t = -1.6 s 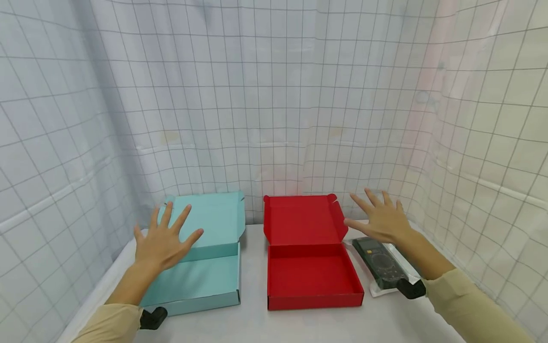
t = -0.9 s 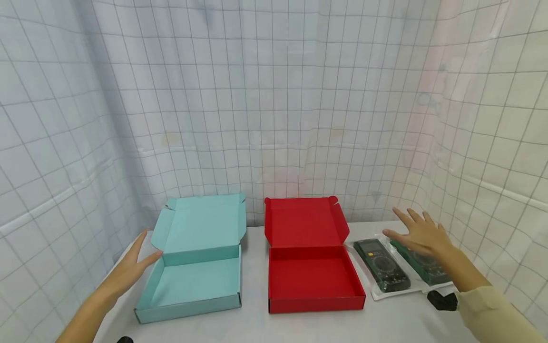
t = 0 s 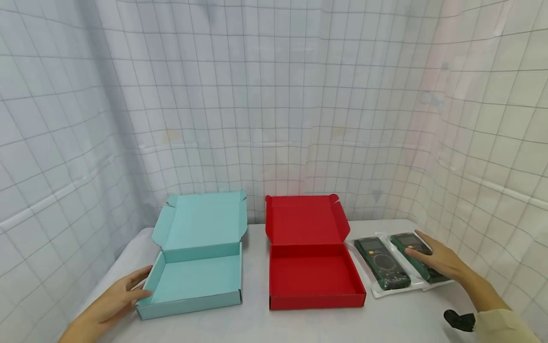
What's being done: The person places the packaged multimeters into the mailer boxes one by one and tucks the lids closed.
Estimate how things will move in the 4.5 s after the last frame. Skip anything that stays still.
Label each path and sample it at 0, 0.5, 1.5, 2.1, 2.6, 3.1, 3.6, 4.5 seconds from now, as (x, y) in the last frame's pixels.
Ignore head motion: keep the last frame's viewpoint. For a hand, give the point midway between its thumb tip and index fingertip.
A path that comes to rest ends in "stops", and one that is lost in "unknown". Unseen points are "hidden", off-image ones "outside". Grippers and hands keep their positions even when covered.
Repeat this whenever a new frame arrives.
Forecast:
green multimeter in plastic bag: (418, 257) (418, 257) (418, 256) (420, 257) (424, 254) (424, 239) (411, 231) (383, 225)
right hand: (403, 240) (407, 249) (413, 257) (414, 258) (421, 254) (420, 241) (406, 234) (378, 231)

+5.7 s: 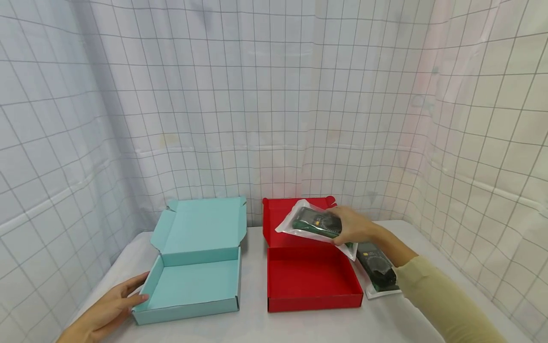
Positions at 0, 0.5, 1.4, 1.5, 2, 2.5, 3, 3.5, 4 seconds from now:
green multimeter in plastic bag: (318, 224) (294, 227) (264, 238) (260, 239) (239, 247) (218, 259) (204, 268) (193, 277) (190, 281)
right hand: (318, 228) (295, 229) (267, 240) (263, 241) (242, 247) (222, 257) (207, 264) (196, 271) (191, 277)

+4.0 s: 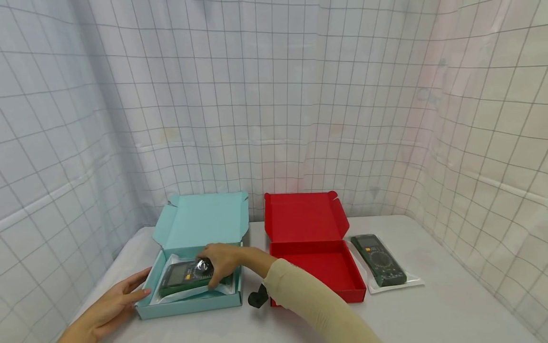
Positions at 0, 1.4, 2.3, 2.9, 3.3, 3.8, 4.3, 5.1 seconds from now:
left hand: (143, 279) (141, 254) (146, 228) (155, 226) (159, 227) (155, 229) (153, 230) (150, 237)
right hand: (193, 273) (199, 259) (233, 213) (231, 216) (229, 216) (228, 217) (228, 218) (227, 224)

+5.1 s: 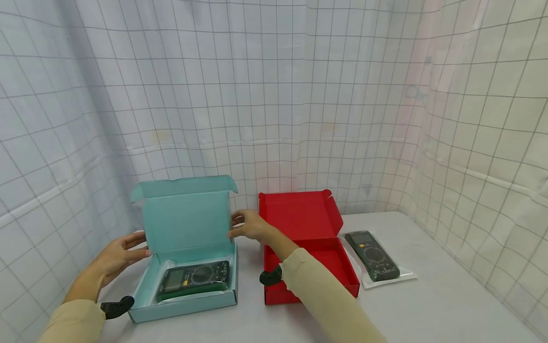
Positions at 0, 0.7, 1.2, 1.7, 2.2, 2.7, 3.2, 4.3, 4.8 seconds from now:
light blue mailer box: (188, 249) (185, 250) (183, 257) (182, 264) (183, 265) (182, 269) (182, 273) (182, 280) (183, 281)
left hand: (143, 241) (141, 249) (141, 258) (138, 260) (117, 254) (116, 254) (116, 257) (120, 269) (120, 277)
right hand: (220, 225) (219, 233) (220, 241) (220, 245) (225, 234) (222, 238) (221, 245) (224, 262) (225, 267)

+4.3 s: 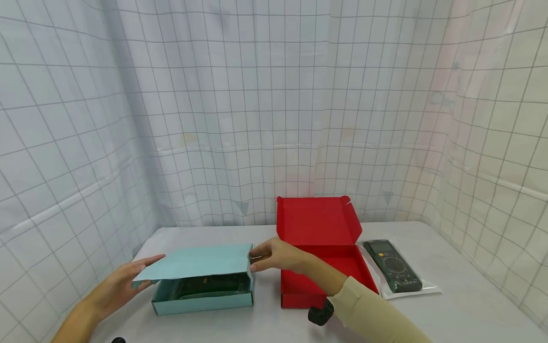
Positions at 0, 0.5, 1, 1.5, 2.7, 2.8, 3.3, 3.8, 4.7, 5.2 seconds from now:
left hand: (147, 260) (147, 267) (147, 269) (147, 273) (154, 277) (154, 278) (154, 280) (152, 283) unknown
right hand: (242, 260) (243, 266) (243, 267) (242, 269) (235, 276) (235, 276) (235, 280) (233, 281) stops

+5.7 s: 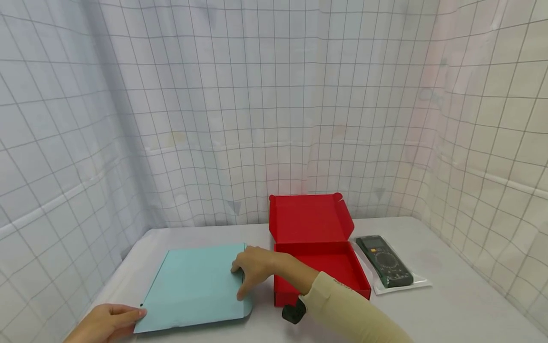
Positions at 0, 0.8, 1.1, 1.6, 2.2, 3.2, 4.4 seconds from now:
left hand: (134, 314) (146, 293) (157, 296) (158, 298) (157, 300) (156, 300) (145, 300)
right hand: (225, 284) (228, 272) (233, 278) (241, 296) (234, 305) (235, 302) (228, 295)

